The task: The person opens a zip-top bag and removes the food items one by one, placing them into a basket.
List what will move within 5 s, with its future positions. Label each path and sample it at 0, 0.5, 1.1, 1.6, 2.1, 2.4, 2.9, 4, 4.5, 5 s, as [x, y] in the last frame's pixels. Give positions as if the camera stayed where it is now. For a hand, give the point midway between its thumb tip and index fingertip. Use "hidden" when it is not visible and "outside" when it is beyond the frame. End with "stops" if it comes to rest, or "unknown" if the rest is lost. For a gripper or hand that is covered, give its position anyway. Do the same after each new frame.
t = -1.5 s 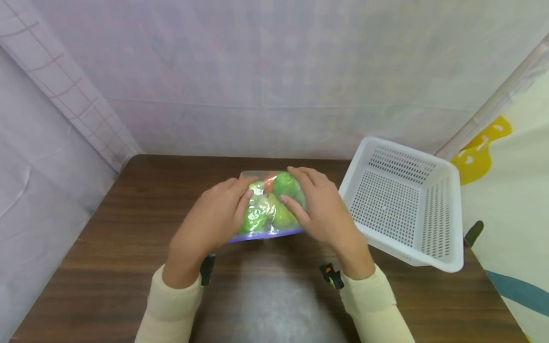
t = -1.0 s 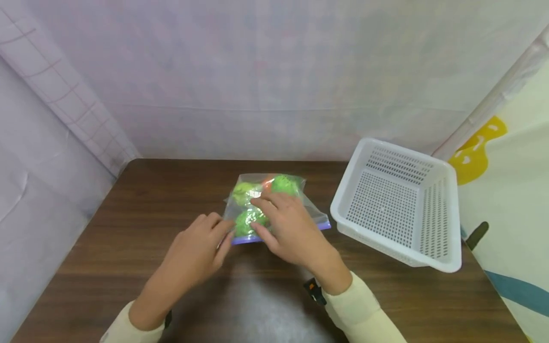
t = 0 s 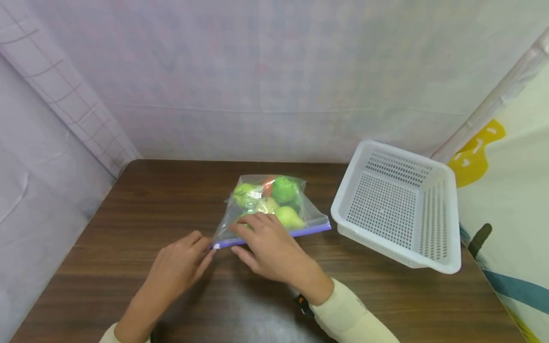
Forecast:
clear zip-top bag with purple zipper: [270, 212] [270, 209] [273, 208] [277, 207] [278, 205] [278, 204] [276, 203] [264, 202] [260, 201] [258, 201]
left hand: [211, 248] [210, 239] [212, 235] [218, 227] [223, 221] [225, 221] [221, 217] [203, 207] [197, 203] [195, 203]
right hand: [229, 237] [229, 237] [227, 235] [224, 227] [227, 218] [228, 218] [233, 216] [256, 201] [270, 195] [292, 190]

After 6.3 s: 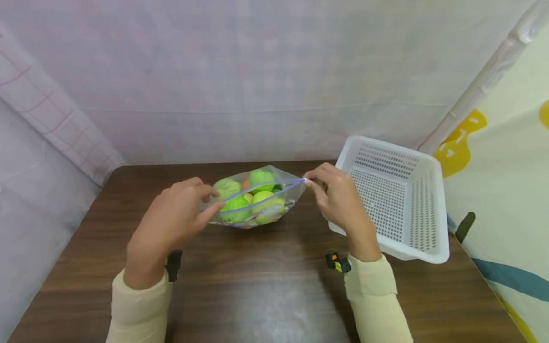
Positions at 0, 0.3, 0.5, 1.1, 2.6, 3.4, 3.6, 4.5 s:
clear zip-top bag with purple zipper: [252, 198] [255, 198] [258, 199] [262, 214] [271, 215] [269, 213] [269, 213] [266, 217]
bumpy green fruit with dark spots: [234, 210] [234, 210] [234, 210] [234, 210] [244, 232] [250, 234] [256, 234] [364, 166]
left hand: [220, 203] [239, 198] [245, 192] [255, 192] [260, 200] [258, 200] [256, 199] [254, 196]
right hand: [301, 182] [303, 183] [305, 187] [281, 204] [232, 227] [242, 236] [248, 236] [356, 166]

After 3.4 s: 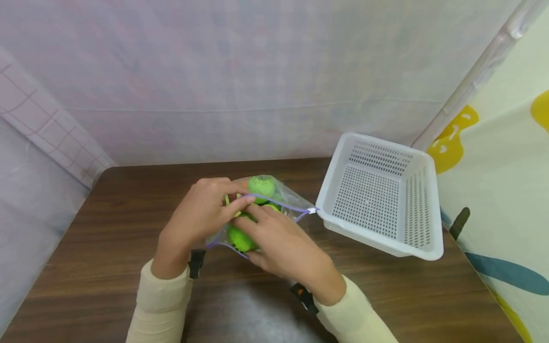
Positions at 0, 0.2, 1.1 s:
bumpy green fruit with dark spots: [243, 236] [249, 237] [359, 165]
right hand: [235, 237] [241, 237] [350, 165]

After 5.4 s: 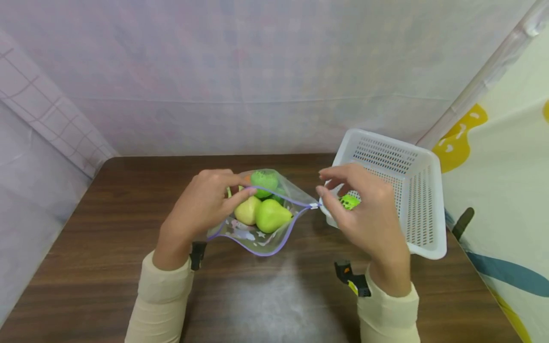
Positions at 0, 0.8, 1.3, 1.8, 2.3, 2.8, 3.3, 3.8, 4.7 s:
green pear: [272, 215] [260, 223] [263, 219] [264, 221] [262, 219] [255, 223] [266, 233] [292, 221] [353, 163]
right hand: [317, 183] [245, 221] [262, 221] [263, 217] [256, 215] [247, 220] [256, 232] [283, 223] [345, 162]

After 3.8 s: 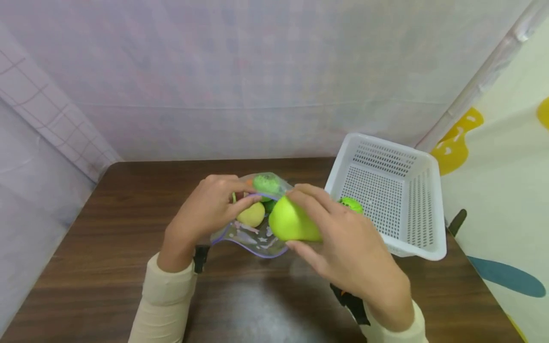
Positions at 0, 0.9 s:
green pear: [293, 220] [352, 163]
right hand: [284, 221] [345, 162]

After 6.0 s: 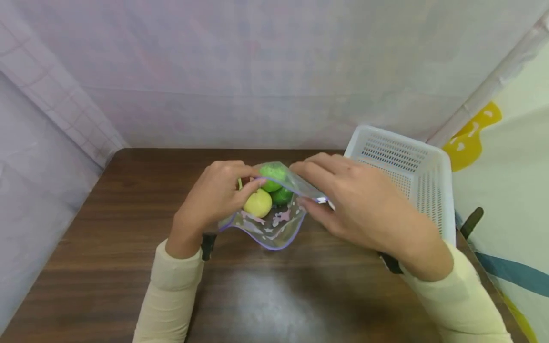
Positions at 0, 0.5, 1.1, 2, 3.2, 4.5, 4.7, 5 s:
round pale yellow fruit: [257, 203] [257, 203] [253, 205] [253, 206] [254, 213] [261, 221] [263, 222] [265, 224]
right hand: [292, 187] [258, 206] [251, 199] [250, 198] [252, 204] [258, 215] [261, 220] [264, 224]

